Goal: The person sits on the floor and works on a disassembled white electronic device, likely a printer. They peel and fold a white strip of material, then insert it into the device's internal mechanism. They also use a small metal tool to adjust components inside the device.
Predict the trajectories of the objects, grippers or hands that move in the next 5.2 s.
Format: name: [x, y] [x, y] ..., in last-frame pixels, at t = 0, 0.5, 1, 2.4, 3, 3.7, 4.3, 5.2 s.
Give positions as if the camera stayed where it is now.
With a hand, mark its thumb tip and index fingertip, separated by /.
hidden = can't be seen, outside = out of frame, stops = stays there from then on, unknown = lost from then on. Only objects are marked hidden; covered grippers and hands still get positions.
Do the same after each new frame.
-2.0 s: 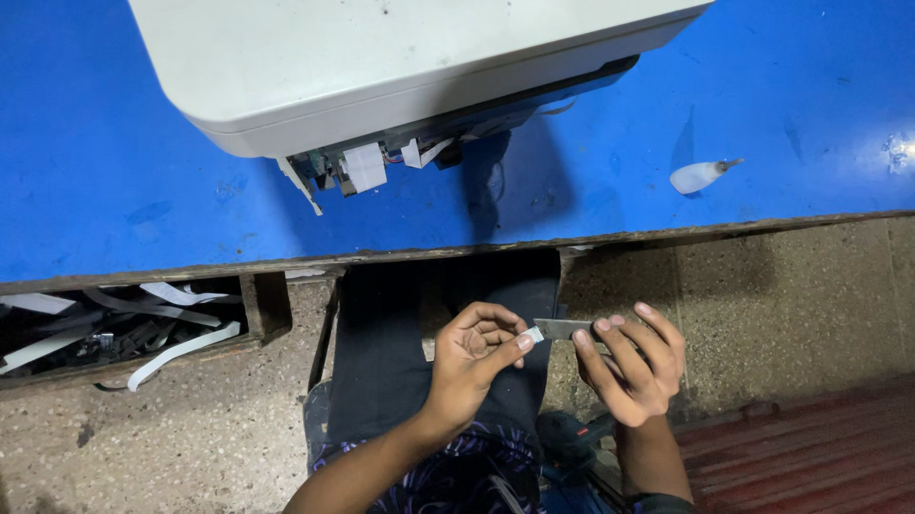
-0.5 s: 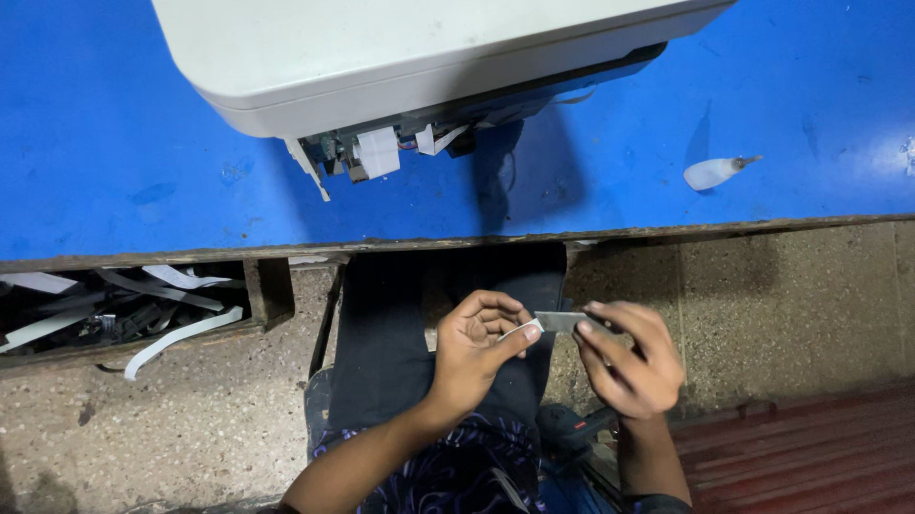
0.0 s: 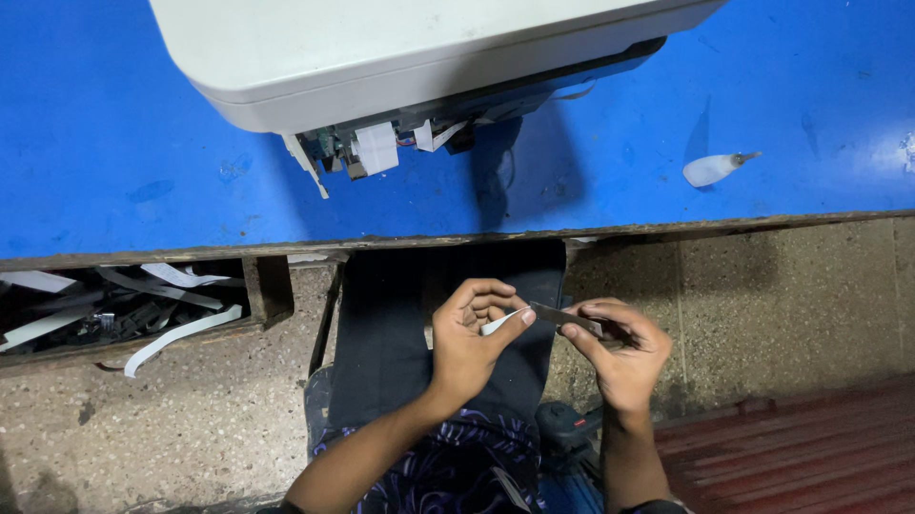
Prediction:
white flat ribbon cable: [496, 324] [495, 326] [498, 323] [475, 315] [445, 312] [452, 319] [462, 330] [419, 313]
small metal blade: [563, 318] [562, 319] [572, 314] [589, 178] stops
left hand: [528, 315]/[513, 291] [527, 314]/[512, 293] [528, 314]/[511, 290] [507, 306]/[480, 272] [508, 309]/[490, 278] [514, 317]/[495, 277] [516, 320]/[493, 277] [518, 333]/[502, 307]
right hand: [569, 326]/[585, 310] [573, 326]/[584, 318] [588, 319]/[598, 314] [606, 199]/[630, 188] [523, 304]/[526, 300] [531, 306]/[525, 303] [533, 305]/[582, 275] [520, 332]/[536, 314]

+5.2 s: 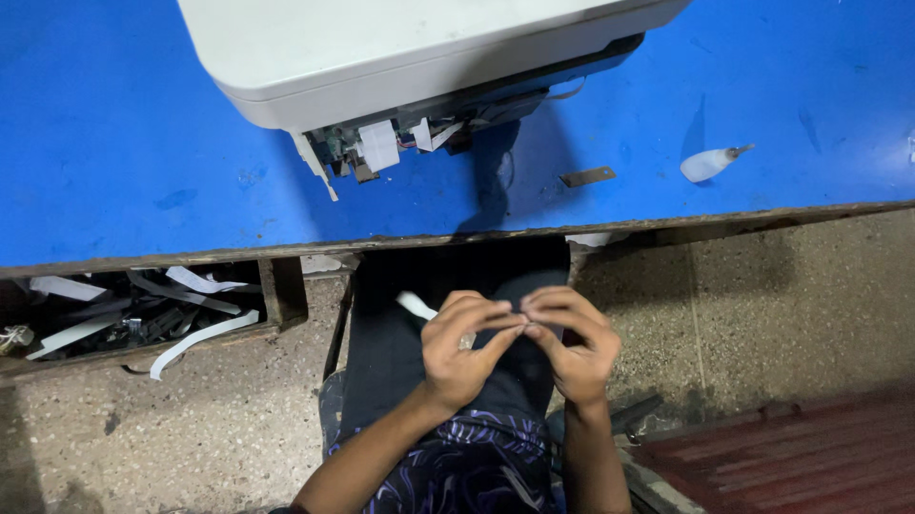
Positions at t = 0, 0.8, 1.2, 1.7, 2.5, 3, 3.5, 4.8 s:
white flat ribbon cable: [426, 311] [487, 377] [483, 387] [460, 390] [458, 392] [456, 386] [504, 374] [478, 223]
small metal blade: [588, 177] [588, 177] [588, 177] [588, 177] [588, 177] [588, 177] [588, 177] [526, 235]
left hand: [523, 329]/[506, 303] [518, 442]/[529, 442] [524, 471]/[541, 468] [523, 392]/[518, 386] [563, 395]/[546, 389] [558, 385]/[545, 375] [514, 381]/[518, 366] [487, 259]/[505, 241]
right hand: [525, 328]/[540, 310] [541, 397]/[570, 402] [531, 404]/[552, 409] [522, 410]/[538, 425] [523, 413]/[537, 435] [527, 411]/[541, 439] [527, 387]/[530, 380] [549, 244]/[538, 230]

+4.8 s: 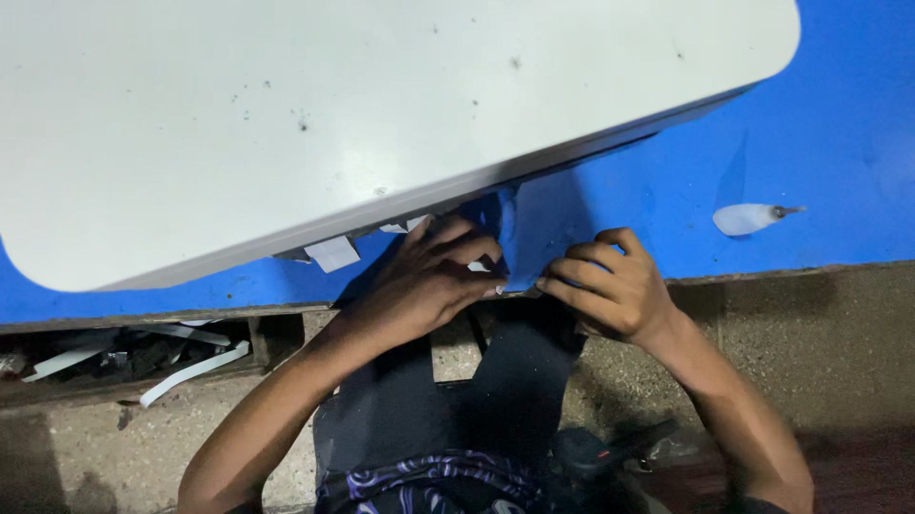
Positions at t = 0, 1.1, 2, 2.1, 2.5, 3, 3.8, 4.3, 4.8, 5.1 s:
white flat ribbon cable: [478, 267] [469, 275] hidden hidden hidden [463, 257] [452, 242] [455, 238] [454, 235] [454, 231]
left hand: [486, 307]/[506, 288] [451, 319]/[489, 296] [458, 316]/[486, 288] [446, 301]/[479, 278] [450, 304]/[485, 274] [446, 296]/[485, 278] [454, 301]/[488, 281] [439, 274]/[474, 254] [435, 269]/[474, 257] [442, 277]/[479, 252]
right hand: [556, 292]/[544, 277] [521, 295]/[504, 286] [518, 291]/[516, 283] [521, 288]/[517, 280] [529, 289]/[523, 279] [525, 284]/[523, 275] [525, 288]/[517, 277] [525, 287]/[519, 277] [526, 281]/[518, 271] [533, 273]/[524, 263]

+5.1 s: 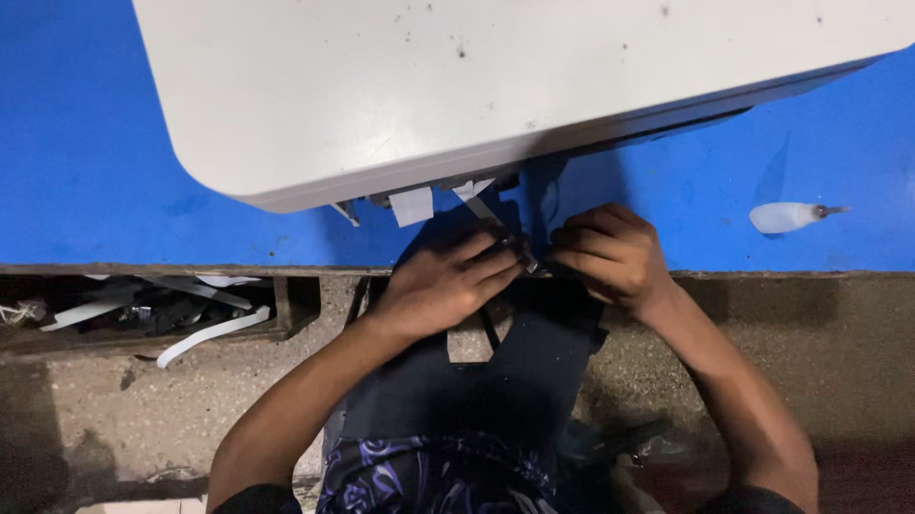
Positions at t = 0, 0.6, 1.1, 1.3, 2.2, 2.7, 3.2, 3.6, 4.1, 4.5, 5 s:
white flat ribbon cable: [483, 211] [483, 215] [490, 219] [490, 217] [489, 213] [474, 211] [538, 313] hidden hidden hidden hidden
small metal blade: hidden hidden hidden hidden hidden [591, 226] [604, 188] [609, 208] stops
left hand: [468, 257]/[506, 235] [478, 279]/[515, 264] [480, 279]/[509, 252] [488, 281]/[519, 257] [486, 275]/[521, 260] [521, 291]/[538, 271] [538, 335]/[540, 326] [503, 301]/[503, 292] [492, 319]/[490, 305] [364, 216]/[265, 175] [313, 128]/[214, 68]
right hand: [563, 258]/[556, 247] [568, 267]/[556, 252] [566, 271]/[560, 257] [562, 269]/[556, 259] [563, 268]/[559, 255] [595, 229]/[616, 206] [601, 208]/[609, 178] [511, 305]/[513, 285] [509, 305]/[507, 295] [602, 212]/[594, 187] [645, 110]/[657, 80]

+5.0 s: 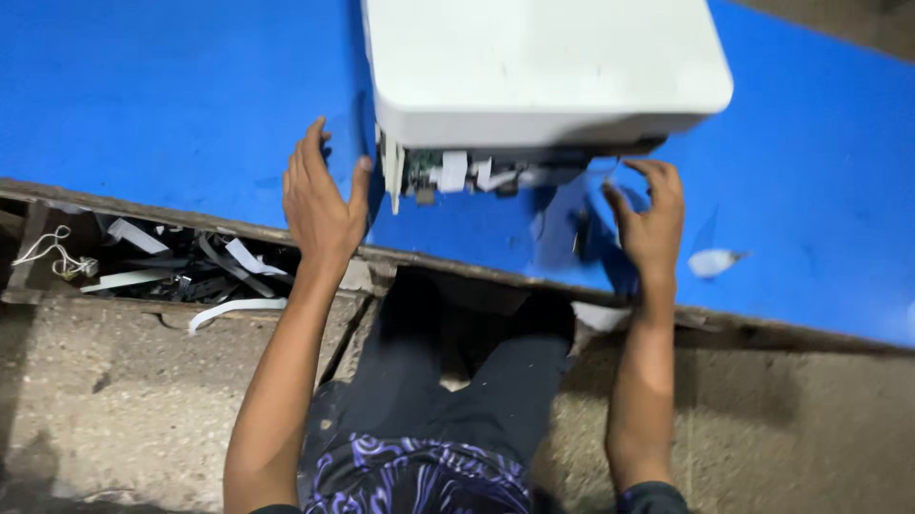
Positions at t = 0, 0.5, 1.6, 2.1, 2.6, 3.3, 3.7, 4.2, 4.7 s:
white disassembled printer: [540, 86] [513, 21] [554, 64] outside outside outside outside outside outside
left hand: [373, 145]/[318, 94] [362, 53]/[375, 55] [361, 82]/[402, 119] outside outside outside outside outside outside
right hand: [612, 175]/[620, 155] [612, 182]/[615, 164] [665, 75]/[608, 101] outside outside outside [632, 108]/[637, 96] [586, 121]/[607, 107] [826, 21]/[846, 5]

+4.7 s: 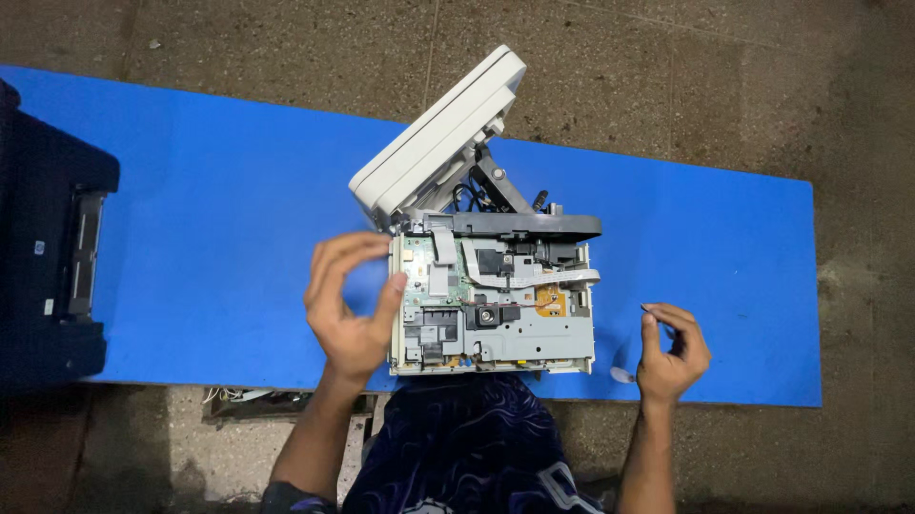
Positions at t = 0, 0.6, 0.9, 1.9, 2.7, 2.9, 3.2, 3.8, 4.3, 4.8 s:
white flat ribbon cable: hidden [534, 314] [526, 308] hidden [622, 317] [518, 294] [573, 303] [554, 289] [550, 300] [546, 295]
left hand: [405, 271]/[382, 249] [472, 331]/[471, 300] [454, 342]/[468, 305] [428, 336]/[447, 302] [471, 343]/[475, 309] [481, 341]/[479, 313] [475, 332]/[479, 306] [497, 314]/[493, 305] [486, 308]/[491, 296] [470, 290]/[475, 292]
right hand: [642, 308]/[649, 307] [535, 331]/[534, 315] [546, 324]/[537, 308] [513, 316]/[512, 309] [518, 306]/[515, 294] [553, 307]/[550, 294] [545, 301]/[565, 280] [533, 300]/[564, 270] [534, 301]/[554, 276] [528, 298]/[563, 264]

